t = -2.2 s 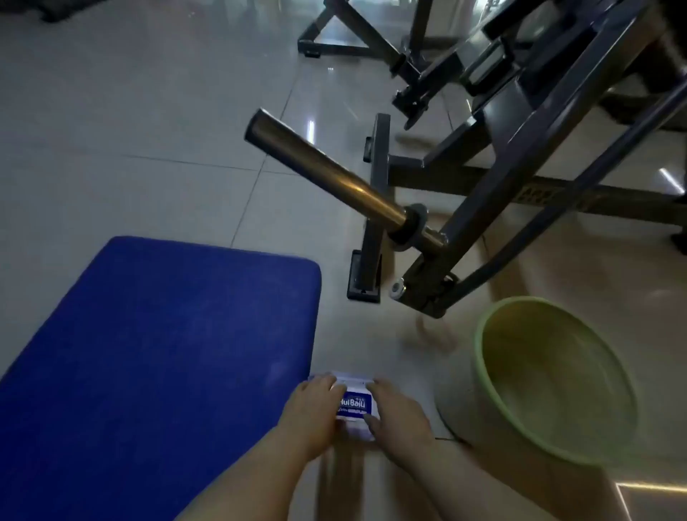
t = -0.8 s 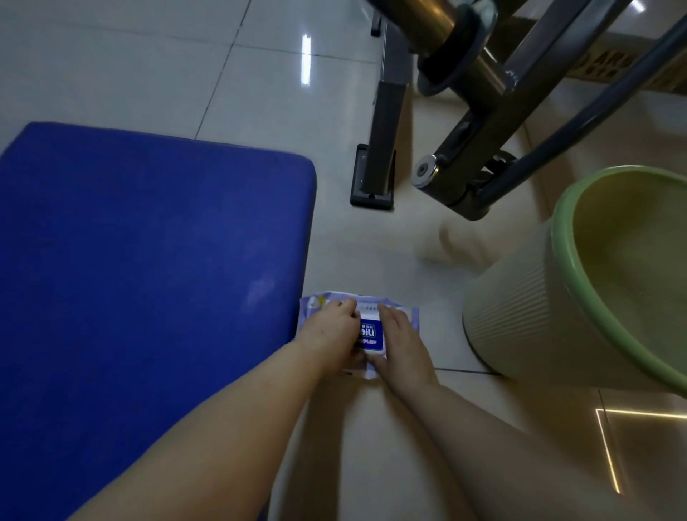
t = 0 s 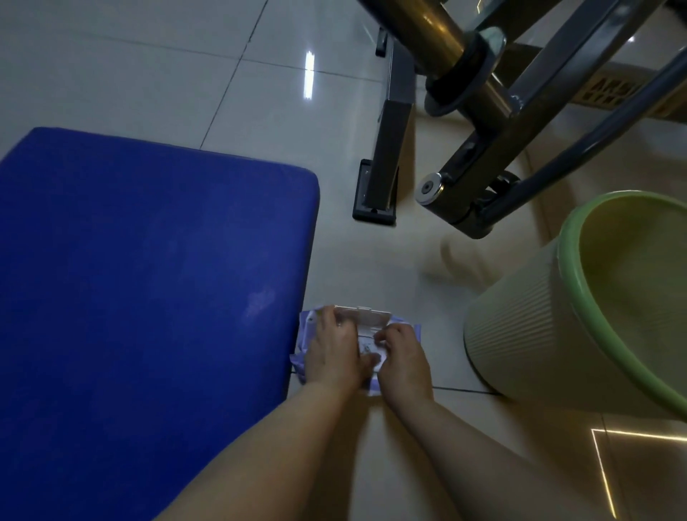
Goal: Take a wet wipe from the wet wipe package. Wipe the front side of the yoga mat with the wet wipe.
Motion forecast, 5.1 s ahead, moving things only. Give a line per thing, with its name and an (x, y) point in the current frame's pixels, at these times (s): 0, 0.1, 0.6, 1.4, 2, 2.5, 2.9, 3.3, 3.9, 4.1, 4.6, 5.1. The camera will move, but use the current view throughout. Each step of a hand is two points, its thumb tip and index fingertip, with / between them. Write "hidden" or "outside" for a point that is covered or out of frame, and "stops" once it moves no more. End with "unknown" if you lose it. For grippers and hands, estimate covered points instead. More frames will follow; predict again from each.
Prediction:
white wet wipe: hidden hidden hidden hidden (386, 268) (366, 280) (264, 352) hidden hidden hidden hidden hidden
left hand: (374, 345)/(354, 323) (371, 338)/(353, 318) (339, 330)/(339, 340) (341, 327)/(342, 333) (361, 373)/(362, 350) (351, 348)/(347, 325) (192, 363)/(209, 380) unknown
right hand: (382, 351)/(373, 340) (378, 341)/(371, 342) (352, 340)/(350, 341) (359, 342)/(361, 347) (399, 267)/(394, 264) (361, 276)/(370, 299) (241, 204)/(226, 277) unknown

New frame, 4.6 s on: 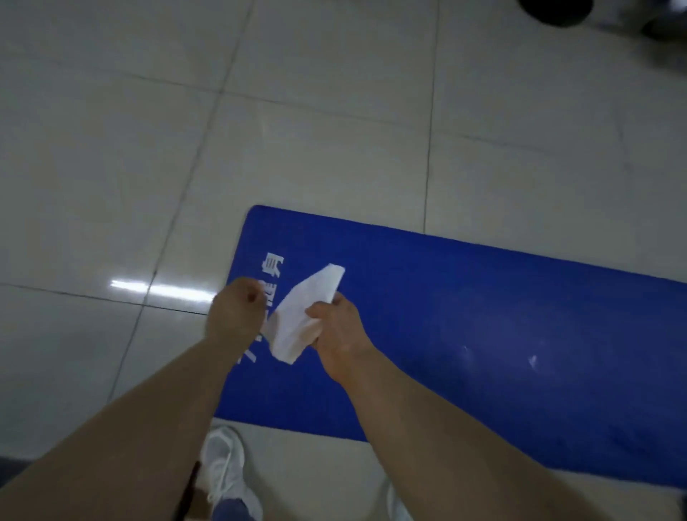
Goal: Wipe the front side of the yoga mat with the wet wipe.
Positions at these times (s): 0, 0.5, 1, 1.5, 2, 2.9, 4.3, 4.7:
white wet wipe: (303, 313) (281, 286) (303, 261) (261, 231) (276, 218) (284, 229) (329, 244) (277, 241)
left hand: (256, 288)/(259, 293) (244, 298)/(247, 302) (262, 269)/(263, 258) (259, 270)/(262, 257) (262, 271)/(263, 259) (253, 254)/(259, 247) (254, 255)/(258, 248) (250, 253)/(251, 244)
right hand: (308, 310)/(305, 296) (277, 282)/(278, 277) (308, 259)/(302, 260) (251, 239)/(241, 223) (261, 221)/(262, 204) (283, 248)/(274, 227) (328, 263)/(322, 242) (276, 255)/(266, 234)

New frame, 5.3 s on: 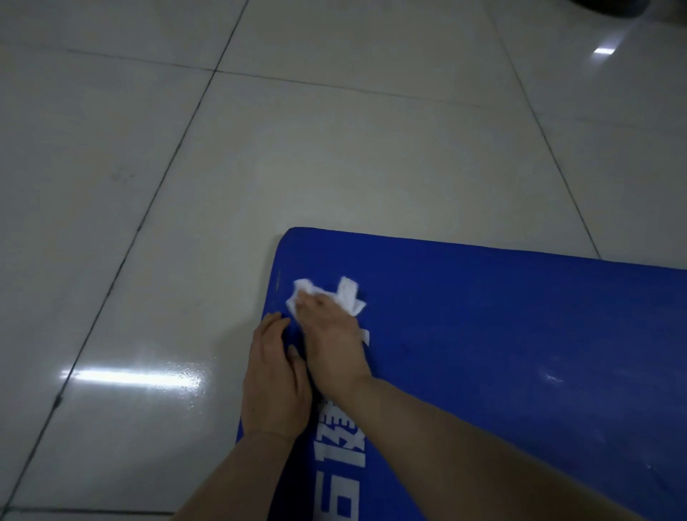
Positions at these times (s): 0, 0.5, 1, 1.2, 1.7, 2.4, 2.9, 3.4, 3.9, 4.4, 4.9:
white wet wipe: (325, 299) (372, 293) (411, 306) (336, 332) (332, 282) (321, 270) (336, 301) (426, 313) (321, 340) (347, 350) (409, 341)
left hand: (286, 344)/(283, 316) (286, 342)/(281, 321) (286, 344)/(283, 322) (286, 342)/(280, 321) (286, 341)/(286, 322) (288, 341)/(288, 323) (283, 340)/(284, 321) (290, 385)/(290, 362) (281, 394)/(281, 364) stops
right hand: (316, 327)/(306, 300) (358, 356)/(345, 306) (400, 334)/(378, 296) (316, 390)/(303, 346) (308, 303)/(293, 263) (314, 300)/(282, 268) (304, 327)/(296, 293) (396, 354)/(387, 315) (289, 380)/(281, 337) (319, 372)/(322, 327) (405, 382)/(392, 338)

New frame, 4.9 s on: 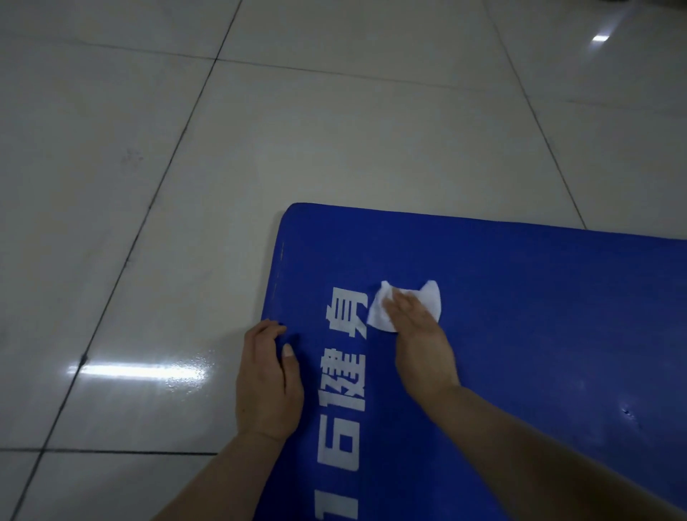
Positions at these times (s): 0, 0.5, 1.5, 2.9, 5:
white wet wipe: (405, 304) (393, 316) (306, 301) (345, 338) (413, 357)
left hand: (285, 344)/(285, 327) (285, 344)/(285, 326) (287, 431)/(299, 395) (272, 429)/(285, 410) (243, 479)/(255, 456)
right hand: (401, 341)/(389, 302) (406, 361)/(384, 320) (302, 329)/(274, 289) (359, 395)/(331, 375) (430, 431)/(434, 416)

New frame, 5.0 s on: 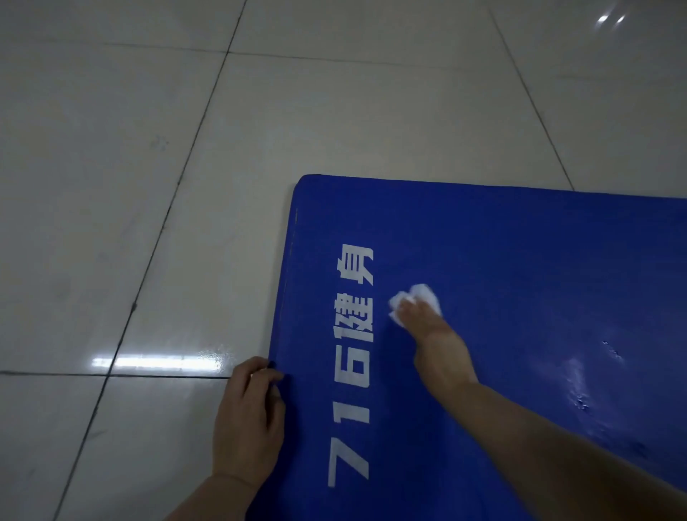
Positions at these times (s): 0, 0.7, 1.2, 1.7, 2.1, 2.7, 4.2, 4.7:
white wet wipe: (414, 304) (295, 349) (327, 354) (401, 352) (318, 370) (278, 384) (377, 383) (398, 362)
left hand: (272, 398)/(282, 378) (257, 384)/(263, 365) (278, 385)/(286, 368) (279, 392)/(289, 372) (265, 389)/(274, 370) (255, 395)/(260, 375) (261, 406)/(276, 392) (283, 400)/(298, 382)
right hand: (431, 365)/(435, 354) (333, 377)/(277, 367) (323, 407)/(306, 368) (401, 403)/(375, 366) (331, 404)/(306, 370) (289, 419)/(262, 402) (364, 440)/(350, 397) (417, 426)/(389, 379)

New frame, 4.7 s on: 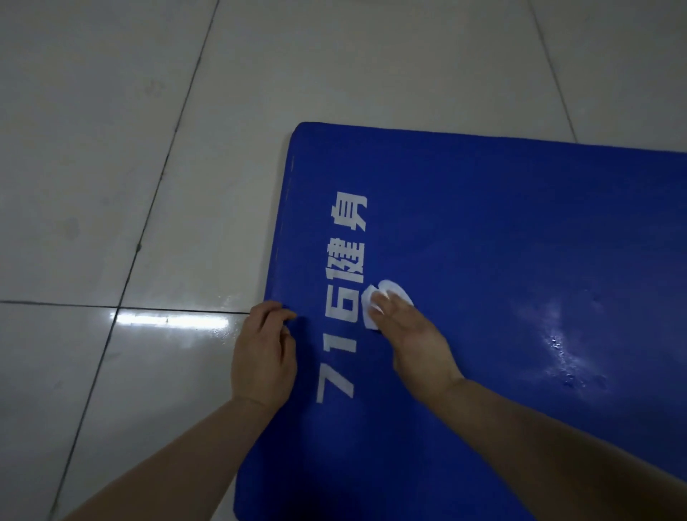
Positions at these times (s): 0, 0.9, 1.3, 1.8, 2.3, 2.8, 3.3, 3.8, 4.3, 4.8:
white wet wipe: (385, 302) (380, 307) (383, 306) (375, 359) (322, 356) (338, 376) (272, 351) (262, 397) (388, 352) (426, 362)
left hand: (277, 331)/(291, 316) (302, 344)/(303, 313) (294, 329)/(302, 301) (283, 326)/(300, 304) (261, 360)/(279, 333) (266, 363)/(281, 334) (236, 351)/(254, 322) (226, 347)/(242, 318) (260, 402)/(277, 373) (278, 402)/(296, 375)
right hand: (400, 358)/(376, 317) (377, 345)/(364, 289) (382, 341)/(361, 295) (384, 395)/(353, 362) (330, 419)/(301, 378) (348, 434)/(326, 388) (272, 410)/(250, 388) (266, 449)/(246, 434) (381, 405)/(374, 358) (439, 408)/(417, 365)

